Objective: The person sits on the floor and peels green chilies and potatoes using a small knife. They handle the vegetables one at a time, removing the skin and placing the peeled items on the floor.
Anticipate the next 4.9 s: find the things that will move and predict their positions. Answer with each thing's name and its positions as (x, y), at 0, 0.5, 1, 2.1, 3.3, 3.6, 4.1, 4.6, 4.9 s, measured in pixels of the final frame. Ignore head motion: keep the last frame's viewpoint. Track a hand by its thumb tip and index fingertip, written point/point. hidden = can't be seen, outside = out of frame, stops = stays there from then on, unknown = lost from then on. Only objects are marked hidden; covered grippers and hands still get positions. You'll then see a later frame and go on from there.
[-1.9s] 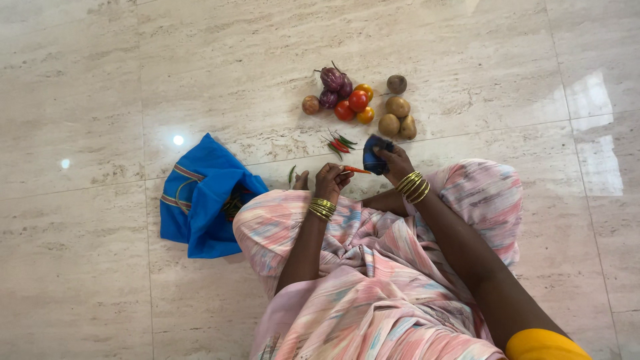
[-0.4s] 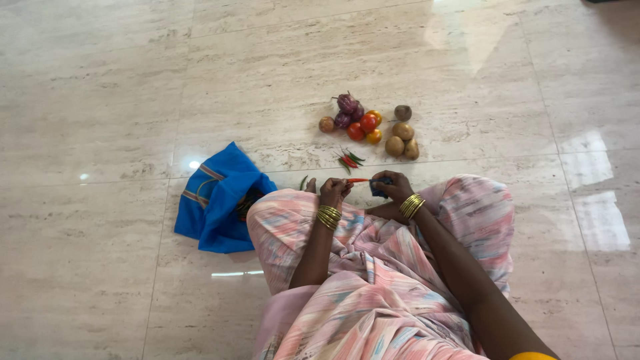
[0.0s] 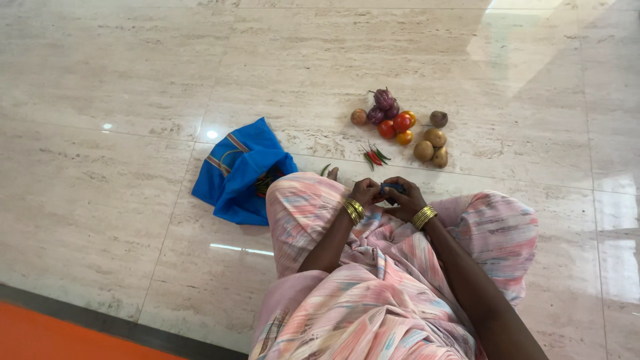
small dark blue cloth: (392, 190) (393, 192) (410, 182) (409, 186) (407, 186) (398, 186) (397, 189) (412, 185) (394, 191)
left hand: (382, 183)/(381, 185) (381, 181)/(378, 183) (383, 179)/(379, 182) (374, 173)/(373, 174) (369, 170)/(367, 171) (383, 178)/(380, 181) (384, 180)/(383, 182) (370, 172)/(369, 174) (383, 178)/(380, 180)
right hand: (382, 207)/(387, 187) (387, 196)/(389, 188) (406, 176)/(407, 172) (405, 181)/(404, 176) (403, 182)/(403, 177) (394, 185)/(396, 179) (388, 195)/(390, 187) (406, 183)/(407, 177) (388, 195)/(389, 185)

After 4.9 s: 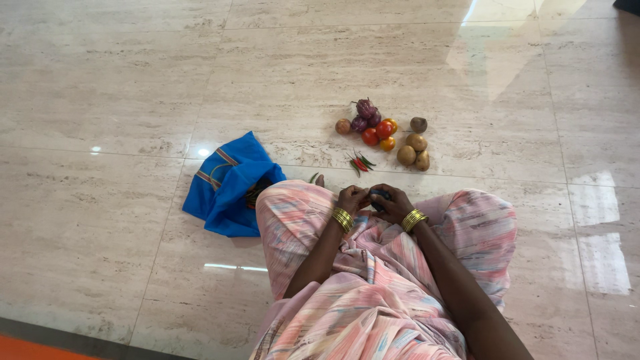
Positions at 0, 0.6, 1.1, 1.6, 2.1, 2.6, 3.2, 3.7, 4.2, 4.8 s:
small dark blue cloth: (379, 198) (382, 198) (383, 194) (377, 200) (385, 200) (377, 196) (378, 202) (392, 195) (375, 204) (392, 202)
right hand: (373, 203)/(374, 193) (377, 203)/(378, 195) (379, 193)/(382, 185) (371, 204)/(372, 194) (381, 199)/(381, 194) (377, 194)/(373, 191) (374, 214)/(374, 198) (389, 190)/(390, 188) (371, 202)/(370, 198) (387, 198)/(389, 195)

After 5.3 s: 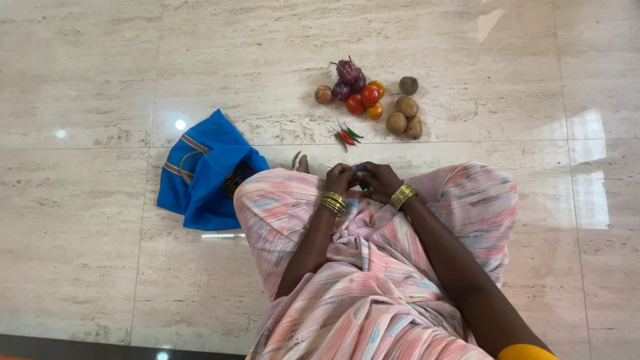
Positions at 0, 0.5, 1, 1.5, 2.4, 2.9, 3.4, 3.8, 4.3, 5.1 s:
small dark blue cloth: (362, 177) (369, 177) (389, 157) (362, 175) (369, 170) (363, 178) (372, 182) (383, 168) (364, 180) (382, 159)
left hand: (353, 166)/(352, 170) (357, 168)/(356, 172) (348, 160)/(348, 166) (352, 165)/(354, 168) (356, 167)/(355, 171) (357, 171)/(357, 174) (354, 170)/(355, 173) (348, 168)/(347, 171) (356, 170)/(355, 173) (339, 158)/(338, 162)
right hand: (358, 180)/(357, 171) (367, 174)/(372, 173) (387, 153)/(390, 154) (357, 182)/(360, 173) (370, 164)/(370, 167) (362, 195)/(362, 180) (368, 180)/(371, 179) (381, 161)/(383, 166) (361, 176)/(364, 175) (381, 152)/(385, 158)

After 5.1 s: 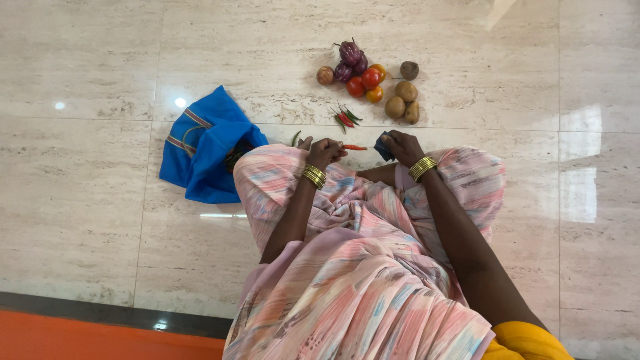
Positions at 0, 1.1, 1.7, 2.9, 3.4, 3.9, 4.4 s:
red chili: (354, 147) (362, 150) (359, 146) (346, 127) stops
green chili: (295, 138) (295, 138) (295, 138) hidden hidden (356, 165) hidden
small dark blue cloth: (384, 146) (374, 159) (368, 157) (371, 152) (368, 155) (364, 154) (362, 156)
left hand: (340, 143)/(339, 148) (348, 138)/(347, 143) (350, 142)/(350, 144) (287, 146)/(284, 146) (303, 123)/(301, 120) (350, 165)/(351, 162) (351, 163)/(353, 160)
right hand: (383, 139)/(387, 145) (371, 154)/(379, 156) (365, 152)/(375, 155) (368, 148)/(375, 152) (367, 149)/(372, 154) (367, 147)/(369, 154) (362, 153)/(366, 152)

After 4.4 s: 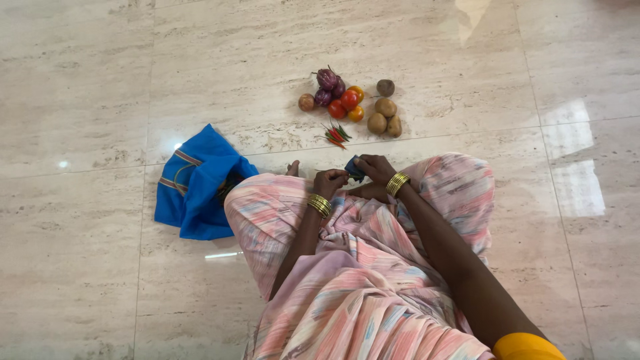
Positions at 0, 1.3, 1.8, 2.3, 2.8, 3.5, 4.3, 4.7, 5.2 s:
green chili: hidden (336, 169) (345, 168) hidden hidden hidden (339, 172) (334, 166) (328, 158)
small dark blue cloth: (354, 169) (349, 174) (363, 155) (348, 179) (347, 178) (348, 184) (357, 170) (345, 179) (363, 159)
left hand: (346, 177)/(347, 175) (337, 171)/(332, 165) (336, 170)/(331, 168) (342, 173)/(339, 171) (339, 173)/(334, 168) (343, 178)/(341, 175) (333, 172)/(328, 168) (341, 176)/(337, 171) (316, 159)/(310, 158)
right hand: (354, 165)/(358, 165) (353, 184)/(355, 176) (368, 155)/(372, 162) (356, 192)/(352, 177) (351, 193)/(349, 176) (356, 190)/(349, 182) (359, 171)/(367, 174) (351, 195)/(348, 182) (366, 160)/(368, 165)

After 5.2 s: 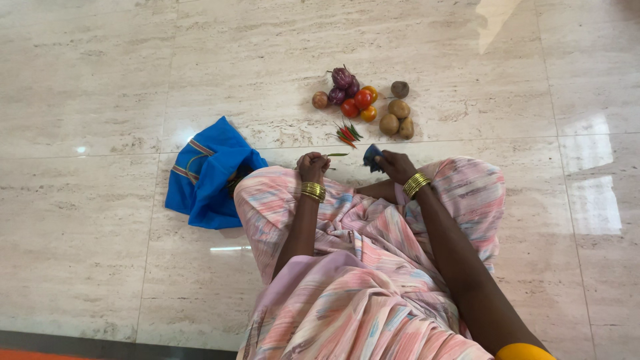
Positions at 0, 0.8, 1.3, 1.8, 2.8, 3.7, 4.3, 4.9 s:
green chili: (337, 155) hidden hidden (340, 147) (342, 124) stops
small dark blue cloth: (373, 157) (357, 173) (351, 173) (372, 148) (379, 137) stops
blue fabric bag: (212, 175) (212, 175) (212, 175) (212, 175) (212, 175) (200, 162) (204, 161) (212, 168)
left hand: (326, 155)/(320, 154) (349, 165)/(347, 162) (346, 166)/(343, 160) (329, 145)/(325, 142) (240, 151)/(242, 156) (199, 149)/(188, 127) (188, 152)/(170, 144) (231, 153)/(230, 155)
right hand: (375, 159)/(378, 163) (362, 178)/(368, 174) (351, 184)/(355, 177) (375, 148)/(378, 156) (381, 133)/(381, 139) (383, 131)/(384, 138) (383, 133)/(384, 140) (382, 138)/(384, 144)

